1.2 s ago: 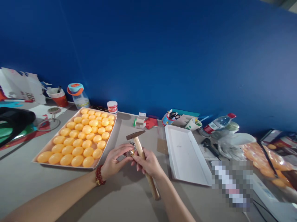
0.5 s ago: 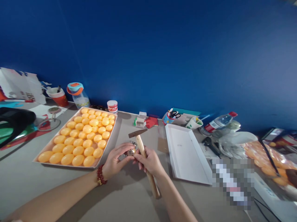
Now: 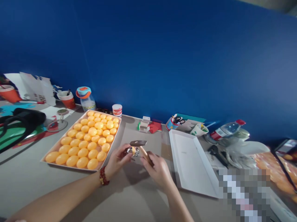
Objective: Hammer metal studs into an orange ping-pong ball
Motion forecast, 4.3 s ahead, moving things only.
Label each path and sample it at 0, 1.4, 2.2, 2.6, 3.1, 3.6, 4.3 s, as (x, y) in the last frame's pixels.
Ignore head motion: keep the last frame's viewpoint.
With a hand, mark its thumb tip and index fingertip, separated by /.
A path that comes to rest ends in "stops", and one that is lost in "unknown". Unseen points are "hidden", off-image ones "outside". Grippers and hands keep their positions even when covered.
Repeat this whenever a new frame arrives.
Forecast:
orange ping-pong ball with metal studs: (132, 150) (129, 148) (127, 149) (127, 146) (123, 158) (124, 160) (128, 147)
left hand: (131, 154)/(133, 146) (130, 151)/(130, 141) (131, 153)/(131, 142) (127, 148)/(130, 142) (132, 154)/(128, 162) (128, 149)/(127, 163) (126, 144)/(129, 141)
right hand: (143, 159)/(144, 163) (144, 159)/(146, 164) (144, 157)/(146, 162) (146, 155)/(146, 159) (147, 154)/(146, 158) (147, 153)/(146, 156) (143, 158)/(142, 158)

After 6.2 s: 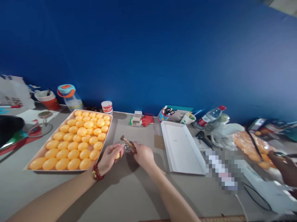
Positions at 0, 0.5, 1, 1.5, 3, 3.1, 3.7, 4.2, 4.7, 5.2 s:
small wooden-handled hammer: (131, 145) (129, 143) (127, 143) (131, 143) (144, 156) (144, 155) (143, 154) stops
orange ping-pong ball with metal studs: (117, 154) (119, 154) (121, 154) (123, 158) (129, 154) (130, 153) (132, 150) stops
left hand: (122, 145)/(120, 156) (125, 149)/(122, 158) (129, 152)/(128, 152) (131, 152)/(131, 148) (132, 155)/(133, 149) (129, 152)/(132, 149) (134, 156)/(135, 147) stops
right hand: (134, 151)/(134, 148) (131, 148)/(132, 146) (130, 150)/(130, 148) (132, 150)/(132, 149) (138, 150)/(139, 153) (138, 151)/(139, 154) (138, 151)/(138, 153) stops

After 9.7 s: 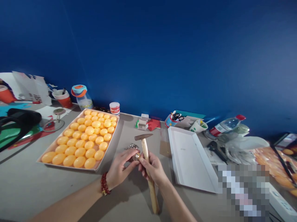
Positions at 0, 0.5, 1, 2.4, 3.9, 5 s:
small wooden-handled hammer: (146, 158) (146, 159) (146, 159) (149, 157) (145, 155) (151, 149)
orange ping-pong ball with metal studs: (136, 157) (137, 157) (137, 156) (131, 152) (130, 146) (131, 146)
left hand: (135, 162)/(138, 152) (135, 162)/(138, 152) (135, 162)/(139, 152) (132, 153)/(136, 147) (131, 149)/(130, 139) (137, 151)/(137, 141)
right hand: (140, 157)/(141, 159) (140, 157)/(141, 159) (140, 156)/(141, 159) (143, 155)/(143, 156) (144, 158)/(144, 158) (150, 154)/(150, 149)

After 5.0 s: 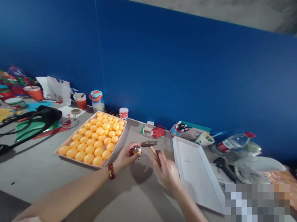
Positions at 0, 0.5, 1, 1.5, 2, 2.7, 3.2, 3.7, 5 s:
small wooden-handled hammer: (155, 155) (148, 162) (150, 157) (144, 157) (150, 153) (147, 155) (149, 158) (146, 159) (145, 157)
orange ping-pong ball with metal studs: (137, 150) (133, 153) (131, 151) (130, 154) (132, 155) (135, 158) stops
left hand: (142, 154)/(142, 146) (137, 157)/(138, 151) (134, 154)/(135, 148) (133, 156)/(134, 150) (134, 159)/(135, 150) (134, 159)/(139, 153) stops
right hand: (154, 159)/(154, 155) (149, 166)/(148, 161) (150, 160)/(149, 156) (143, 160)/(141, 158) (145, 155)/(146, 156) (141, 157)/(142, 157) (141, 158)/(141, 157) (139, 158)/(140, 158) (139, 161)/(137, 151)

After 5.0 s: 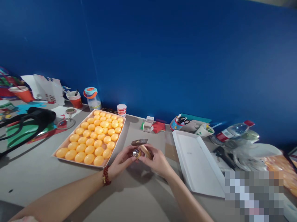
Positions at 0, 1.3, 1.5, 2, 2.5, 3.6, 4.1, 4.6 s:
small wooden-handled hammer: (147, 154) (151, 148) (147, 152) (147, 154) (148, 150) (149, 155) stops
left hand: (135, 158)/(139, 147) (137, 160)/(141, 154) (130, 151)/(134, 147) (133, 155)/(136, 149) (134, 157)/(138, 149) (136, 160)/(139, 149) stops
right hand: (141, 158)/(138, 148) (147, 149)/(146, 148) (145, 153)/(144, 150) (145, 153)/(143, 150) (147, 152)/(147, 152) (141, 156)/(143, 155) stops

